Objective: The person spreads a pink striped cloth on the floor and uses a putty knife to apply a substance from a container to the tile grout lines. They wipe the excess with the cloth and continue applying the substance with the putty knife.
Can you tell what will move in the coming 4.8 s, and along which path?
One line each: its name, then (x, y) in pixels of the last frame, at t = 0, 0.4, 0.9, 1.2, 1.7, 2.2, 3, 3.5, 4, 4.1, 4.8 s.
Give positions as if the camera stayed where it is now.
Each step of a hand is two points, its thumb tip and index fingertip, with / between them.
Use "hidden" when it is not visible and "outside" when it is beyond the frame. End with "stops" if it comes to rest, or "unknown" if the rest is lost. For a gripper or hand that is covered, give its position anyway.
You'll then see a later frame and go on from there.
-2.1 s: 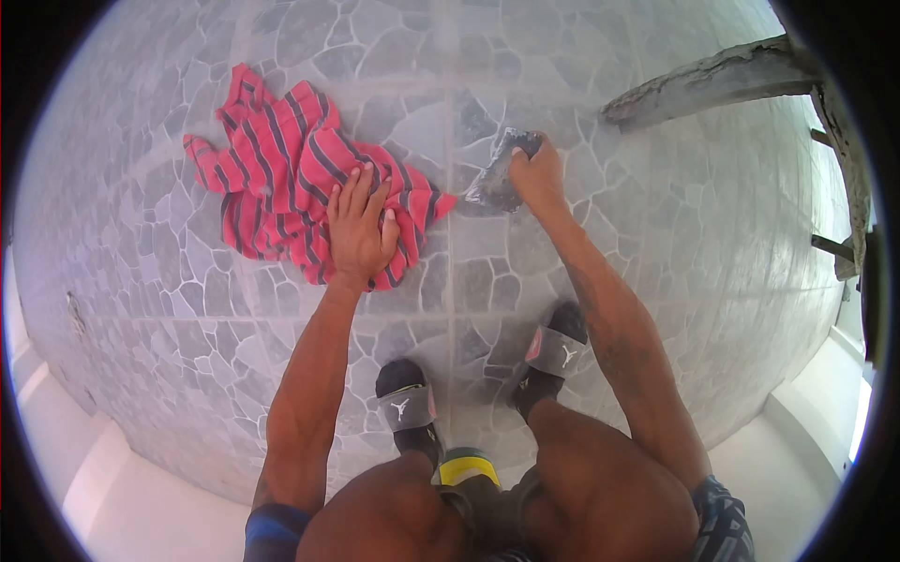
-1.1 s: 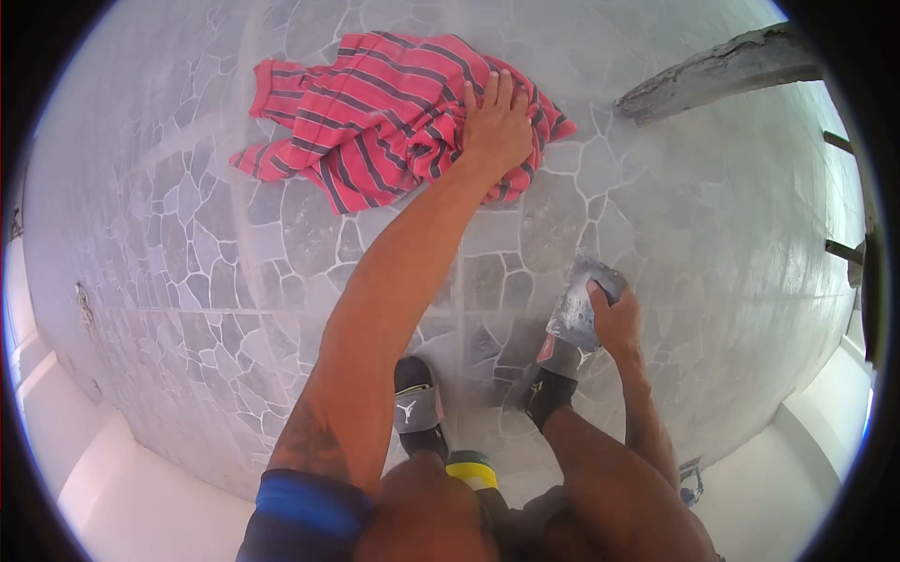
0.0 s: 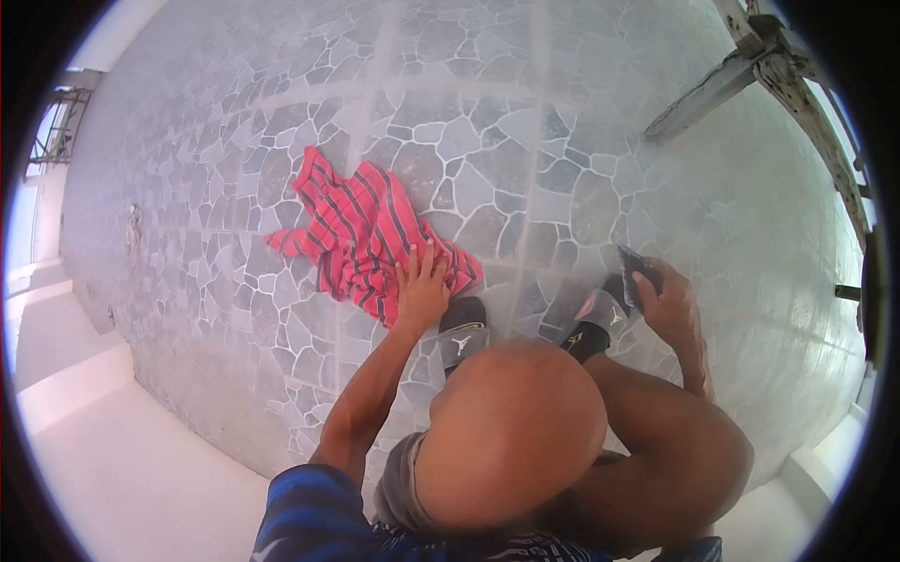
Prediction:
pink striped cloth: (368, 239) (310, 343) (275, 335) stops
black-handled putty knife: (637, 275) (664, 208) (661, 257) (634, 253) (584, 242) (542, 248) (537, 254) (549, 262) (549, 265) (546, 264) (554, 263)
left hand: (443, 284)/(442, 258) (371, 390)/(360, 364) (287, 367)/(289, 346) (172, 272)/(186, 230) (165, 266)/(191, 329) (184, 277)/(159, 338) (199, 404)/(170, 417) (275, 375)/(204, 393) (361, 379)/(253, 391) (364, 376)/(256, 386) (368, 429)/(255, 435)
right hand: (641, 276)/(644, 258) (686, 224)/(679, 193) (649, 261)/(646, 230) (620, 262)/(618, 233) (571, 247)/(567, 217) (529, 257)/(529, 225) (530, 262)/(528, 233) (546, 272)/(545, 230) (548, 281)/(545, 241) (548, 281)/(545, 244) (557, 280)/(543, 235)

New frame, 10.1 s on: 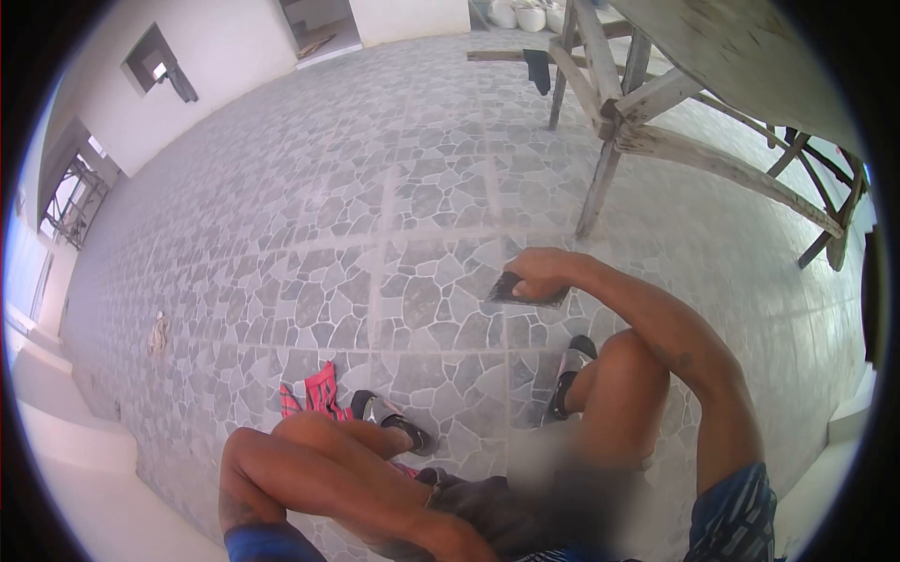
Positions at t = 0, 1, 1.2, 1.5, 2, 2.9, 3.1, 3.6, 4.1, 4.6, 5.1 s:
black-handled putty knife: (520, 291) (498, 292) (498, 300) (484, 293) (472, 280) (482, 279) (482, 275) (471, 271) (464, 275) (504, 282) (525, 269)
left hand: outside/(443, 550) (525, 358)/(526, 343) (480, 284)/(472, 254) (460, 286)/(456, 283) (448, 269)/(440, 269) (454, 267)/(445, 270) (454, 267)/(447, 272) (448, 263)/(447, 265) (448, 257)/(453, 263) (289, 279)/(296, 277) (347, 462)/(342, 469)
right hand: (520, 293)/(515, 282) (509, 306)/(504, 295) (494, 305)/(493, 292) (483, 293)/(483, 278) (471, 268)/(475, 250) (470, 273)/(472, 239) (471, 272)/(469, 228) (461, 304)/(465, 230) (457, 307)/(468, 222) (495, 307)/(498, 233) (510, 280)/(512, 226)

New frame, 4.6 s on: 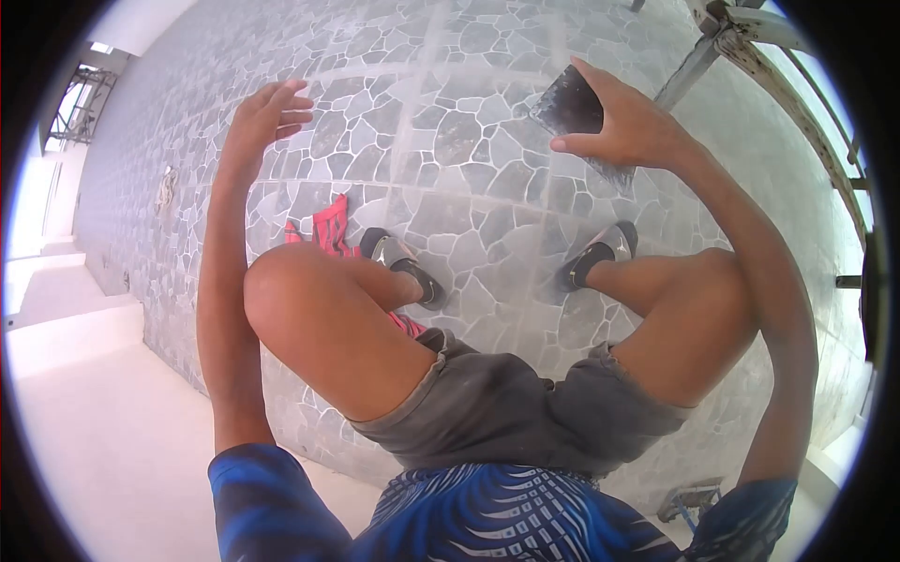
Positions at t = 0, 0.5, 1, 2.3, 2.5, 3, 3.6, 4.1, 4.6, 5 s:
pink striped cloth: (329, 236) (329, 236) (351, 208) (358, 157) (334, 178) (366, 168) (319, 251) (319, 259) (323, 269) (323, 269)
black-handled putty knife: (579, 118) (603, 116) (533, 186) (538, 193) (526, 194) (512, 196) (469, 183) (426, 176) (409, 164) (397, 184)
left hand: (290, 82)/(303, 84) (347, 310)/(342, 317) (342, 252)/(332, 250) (374, 179)/(374, 156) (350, 191)/(346, 174) (396, 181)/(396, 160) (348, 253)/(336, 234) stops
right hand: (564, 143)/(579, 61) (584, 120)/(594, 65) (527, 181)/(530, 174) (535, 184)/(545, 178) (526, 190)/(534, 183) (512, 193)/(516, 185) (466, 178)/(470, 172) (419, 170)/(425, 166) (415, 172)/(408, 164) (408, 182)/(395, 176)

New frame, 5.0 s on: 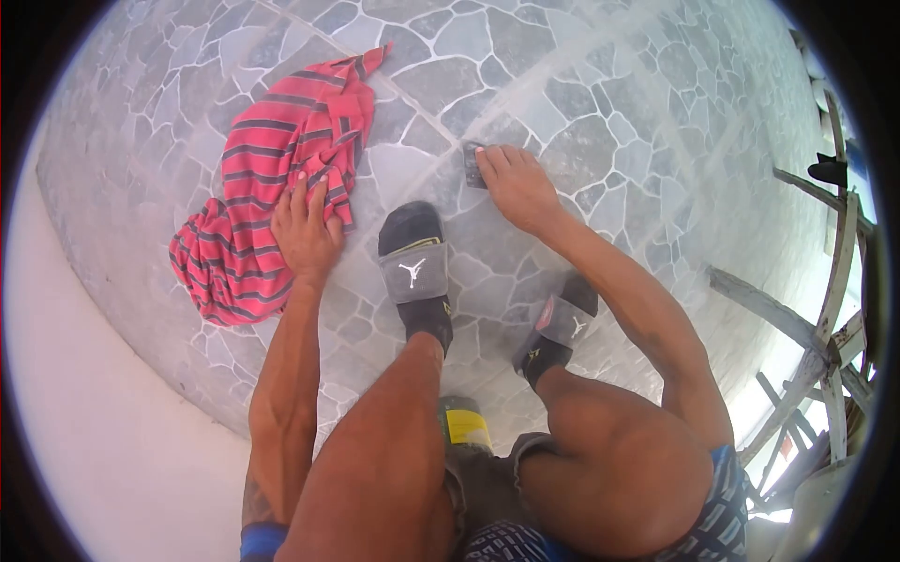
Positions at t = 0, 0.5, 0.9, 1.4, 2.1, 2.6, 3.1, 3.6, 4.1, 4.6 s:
black-handled putty knife: (478, 164) (468, 167) (464, 149) (465, 156) (470, 148) (491, 96) (465, 108) (471, 108) (481, 98) (534, 145)
right hand: (495, 177)/(484, 152) (484, 176)/(476, 156) (480, 164)/(472, 144) (483, 168)/(480, 155) (484, 160)/(485, 149) (506, 98)/(489, 92) (477, 95)/(463, 96) (493, 89)/(474, 92) (496, 95)/(488, 93) (549, 124)/(550, 143)

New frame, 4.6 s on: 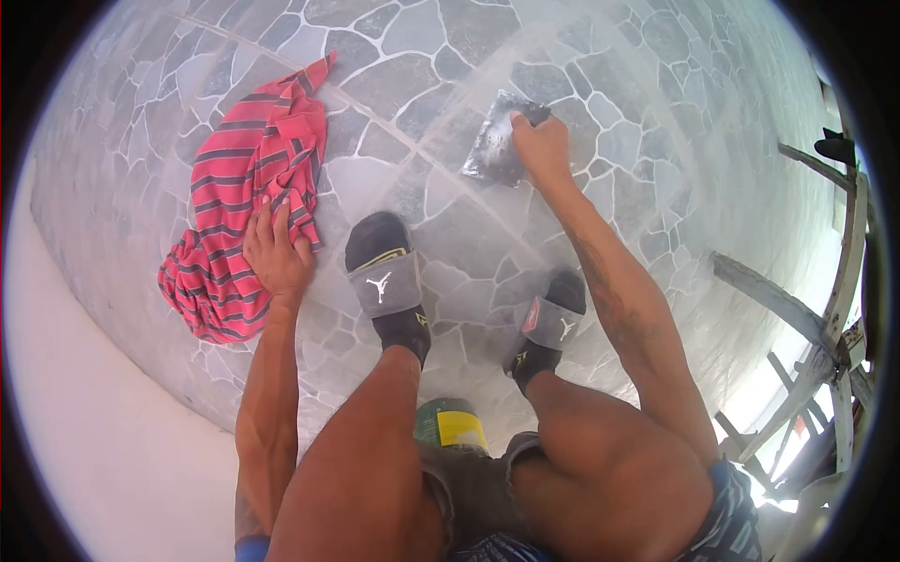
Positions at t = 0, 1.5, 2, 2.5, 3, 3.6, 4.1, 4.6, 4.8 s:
black-handled putty knife: (502, 139) (516, 99) (546, 49) (562, 48) (572, 24) outside (506, 17) (487, 26) (482, 36)
right hand: (515, 114)/(521, 135) (538, 71)/(545, 76) (563, 43)/(564, 54) (584, 31)/(587, 37) (587, 10)/(590, 18) (555, 0)/outside (524, 6)/(510, 6) (504, 17)/(490, 16) (501, 25)/(486, 27)

